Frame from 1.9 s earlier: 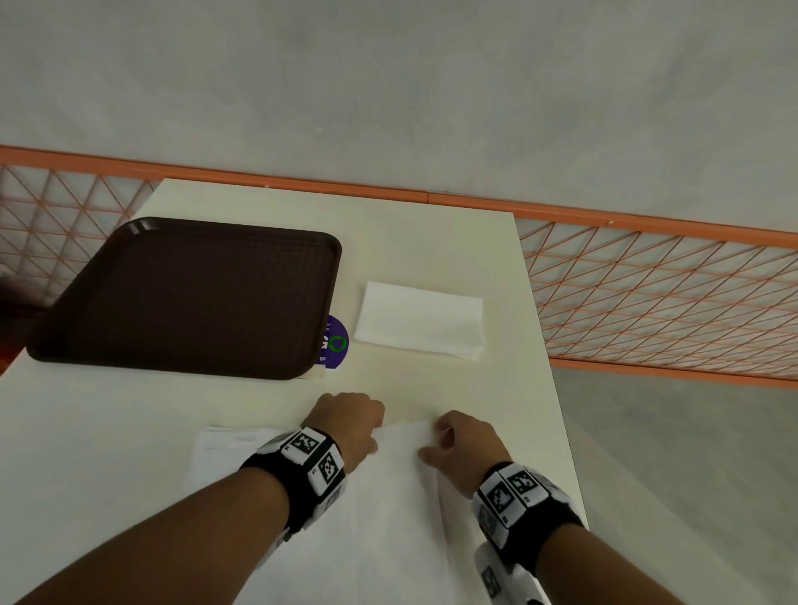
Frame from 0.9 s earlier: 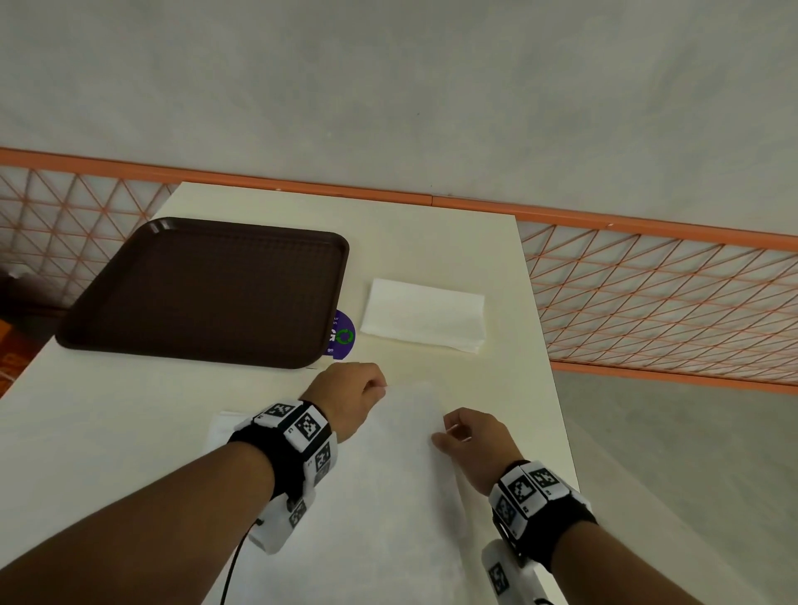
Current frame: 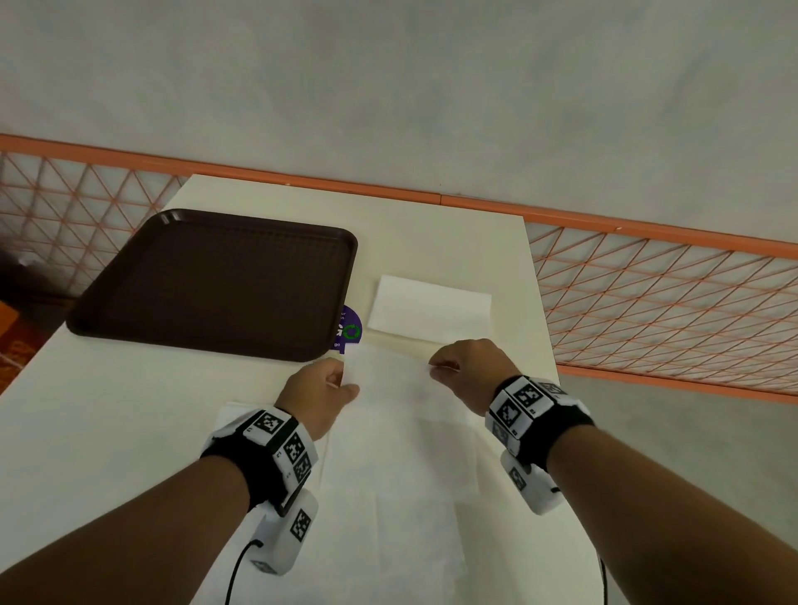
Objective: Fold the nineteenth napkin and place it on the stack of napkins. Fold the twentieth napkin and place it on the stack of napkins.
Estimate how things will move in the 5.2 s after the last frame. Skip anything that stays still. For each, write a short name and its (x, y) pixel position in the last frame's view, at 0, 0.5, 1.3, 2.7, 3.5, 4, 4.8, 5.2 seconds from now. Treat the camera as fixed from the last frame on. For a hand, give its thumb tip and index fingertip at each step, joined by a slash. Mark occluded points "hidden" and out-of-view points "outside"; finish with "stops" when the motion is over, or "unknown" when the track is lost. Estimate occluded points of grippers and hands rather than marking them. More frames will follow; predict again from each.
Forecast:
white paper napkin: (401, 422) (400, 445) (398, 455) (412, 453) (428, 344) (433, 311) stops
left hand: (356, 387)/(353, 386) (363, 406)/(365, 406) (394, 437)/(397, 406) (385, 450)/(389, 408) (378, 319)/(376, 321) (389, 282)/(381, 289) (396, 293)/(377, 291) (384, 415)/(380, 389)
right hand: (433, 366)/(429, 366) (427, 409)/(420, 410) (421, 437)/(422, 410) (434, 446)/(434, 422) (474, 335)/(478, 347) (477, 297)/(491, 308) (478, 313)/(504, 314) (417, 416)/(435, 403)

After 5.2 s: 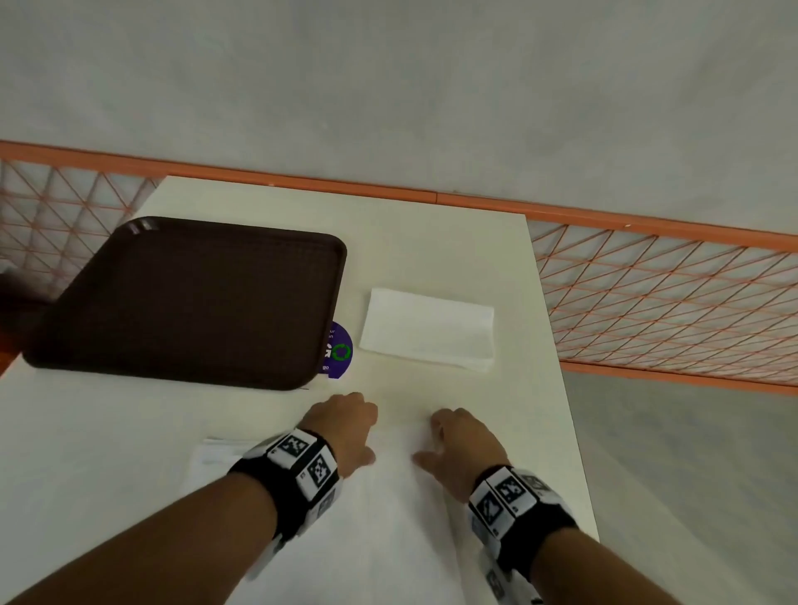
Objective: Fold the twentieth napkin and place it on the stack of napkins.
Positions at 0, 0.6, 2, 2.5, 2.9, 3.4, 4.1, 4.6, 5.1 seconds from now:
white paper napkin: (384, 514) (393, 510) (400, 501) (410, 505) (416, 505) (418, 506) (432, 471) (424, 404) (431, 325)
left hand: (377, 450)/(372, 418) (373, 447)/(372, 422) (379, 463)/(377, 468) (398, 515)/(397, 475) (390, 509)/(398, 457) (391, 506)/(397, 461) (382, 462)/(373, 456) (365, 374)/(349, 393) (381, 293)/(371, 308)
right hand: (414, 451)/(433, 432) (416, 440)/(428, 439) (429, 516)/(422, 510) (424, 518)/(427, 461) (459, 509)/(460, 464) (445, 518)/(458, 484) (475, 459)/(479, 456) (482, 396)/(480, 402) (482, 315)/(489, 326)

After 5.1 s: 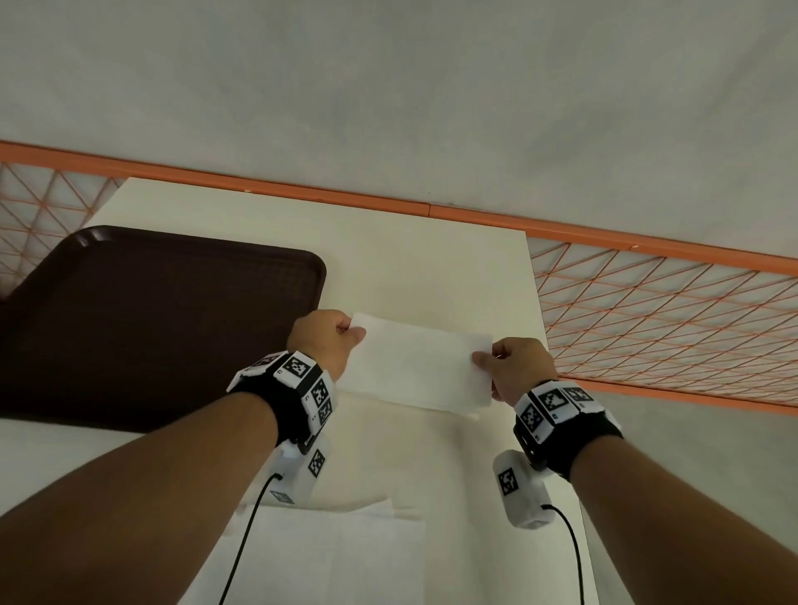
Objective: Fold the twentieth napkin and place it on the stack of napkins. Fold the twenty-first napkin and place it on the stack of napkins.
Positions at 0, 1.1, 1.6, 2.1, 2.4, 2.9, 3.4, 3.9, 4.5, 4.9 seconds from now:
white paper napkin: (355, 561) (355, 561) (364, 571) (360, 580) (376, 550) (376, 549) (377, 556) (396, 553) (398, 564) (390, 566)
left hand: (360, 327)/(347, 346) (358, 354)/(336, 354) (347, 551)/(354, 500) (348, 553)/(351, 539) (330, 525)/(325, 516) (282, 557)/(310, 555) (331, 558)/(332, 518) outside/(327, 595) outside/(370, 553) outside/(325, 530)
right hand: (475, 354)/(483, 367) (480, 371)/(504, 374) (386, 574)/(396, 524) (394, 570)/(406, 523) (410, 565)/(421, 566) (407, 584)/(383, 578) outside/(382, 569) outside/(450, 535) outside/(412, 534) outside/(429, 557)

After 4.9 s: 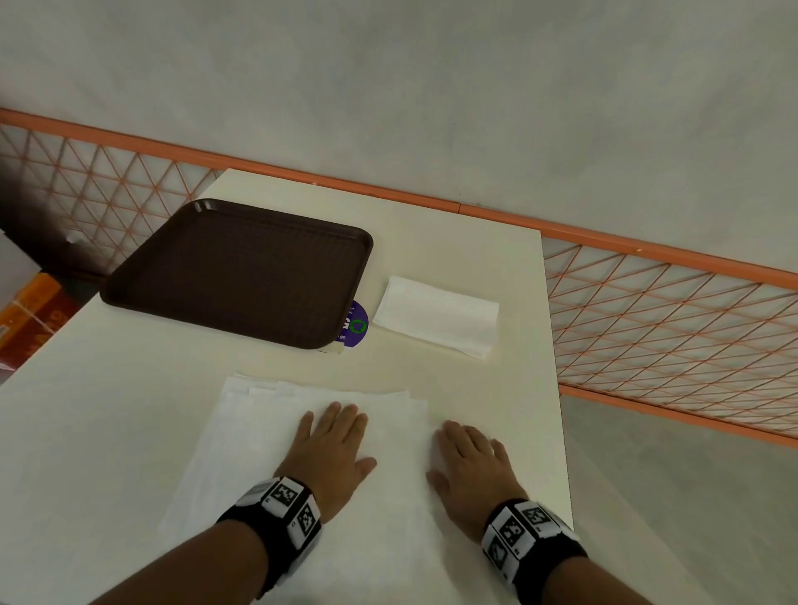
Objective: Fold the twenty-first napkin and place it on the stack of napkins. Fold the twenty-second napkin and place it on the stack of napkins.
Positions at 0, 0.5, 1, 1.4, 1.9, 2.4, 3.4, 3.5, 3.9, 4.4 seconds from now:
white paper napkin: (405, 472) (413, 460) (420, 392) (438, 310) (441, 316) stops
white paper napkin: hidden hidden (363, 494) (363, 494) (363, 494) (363, 494) (373, 495) (375, 494) (372, 464) (380, 450)
left hand: (378, 452)/(361, 413) (394, 449)/(402, 412) (381, 373)/(374, 382) (394, 289)/(375, 299) (396, 293)/(379, 304) (397, 342)/(385, 338) (380, 418)/(372, 418) (379, 402)/(371, 402) (368, 352)/(365, 354) (313, 369)/(320, 378)
right hand: (432, 473)/(438, 444) (426, 453)/(423, 444) (464, 392)/(470, 399) (478, 313)/(486, 324) (479, 311)/(497, 327) (480, 342)/(503, 344) (418, 431)/(414, 445) (419, 433)/(416, 448) (402, 445)/(409, 451) (414, 425)/(418, 434)

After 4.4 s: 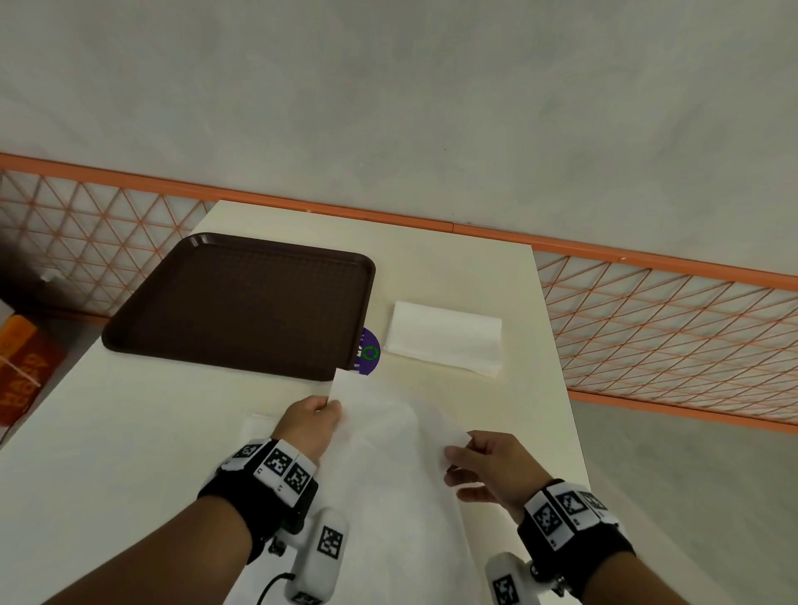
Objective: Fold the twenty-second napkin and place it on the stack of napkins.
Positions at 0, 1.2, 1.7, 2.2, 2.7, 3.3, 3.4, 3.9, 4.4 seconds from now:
white paper napkin: (397, 474) (401, 475) (412, 489) (421, 499) (414, 495) (415, 500) (416, 498) (433, 398) (446, 331)
left hand: (337, 403)/(343, 411) (353, 398)/(364, 412) (402, 471)/(405, 440) (391, 493)/(393, 443) (397, 484)/(400, 439) (404, 487)/(418, 440) (415, 480)/(419, 456) (394, 374)/(394, 379) (410, 305)/(399, 315)
right hand: (445, 452)/(450, 460) (474, 472)/(454, 475) (451, 464)/(436, 434) (457, 492)/(470, 459) (430, 481)/(446, 452) (435, 488)/(432, 478) (438, 483)/(440, 479) (485, 387)/(484, 397) (489, 322)/(496, 333)

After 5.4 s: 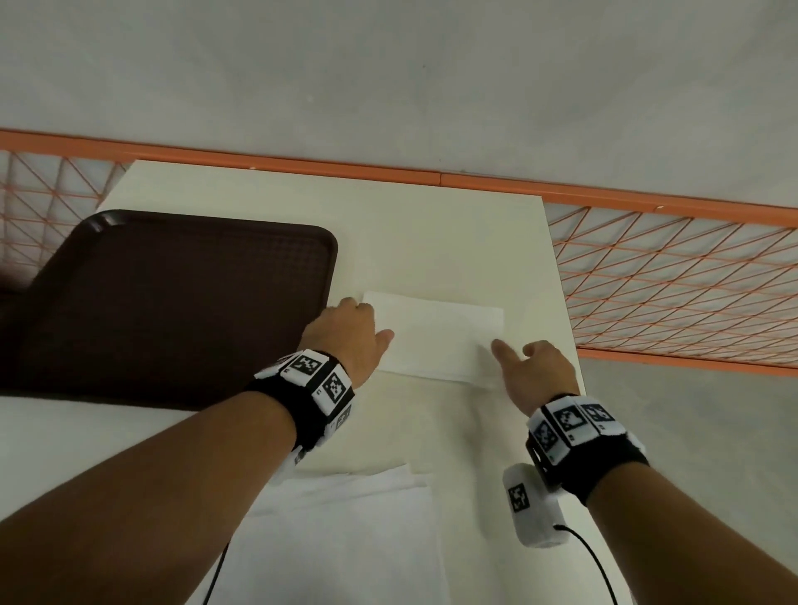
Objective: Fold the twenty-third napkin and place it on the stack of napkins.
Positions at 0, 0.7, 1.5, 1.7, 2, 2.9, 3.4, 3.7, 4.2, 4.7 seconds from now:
white paper napkin: (368, 543) (376, 557) (398, 536) (383, 529) (388, 544) (399, 532) (406, 529) (411, 533) (424, 415) (435, 334)
left hand: (389, 327)/(360, 324) (378, 528)/(370, 491) (307, 517)/(330, 519) (316, 505)/(349, 482) (372, 555)/(367, 518) (354, 547)/(345, 530) (397, 536)/(390, 483) (398, 523)/(399, 470) (367, 408)/(372, 399) (380, 305)/(360, 319)
right hand: (496, 339)/(524, 348) (397, 549)/(415, 478) (432, 508)/(422, 509) (416, 539)/(396, 530) outside/(401, 568) (436, 574)/(441, 529) (429, 547)/(437, 505) (416, 553)/(429, 539) (482, 400)/(483, 395) (485, 320)/(502, 335)

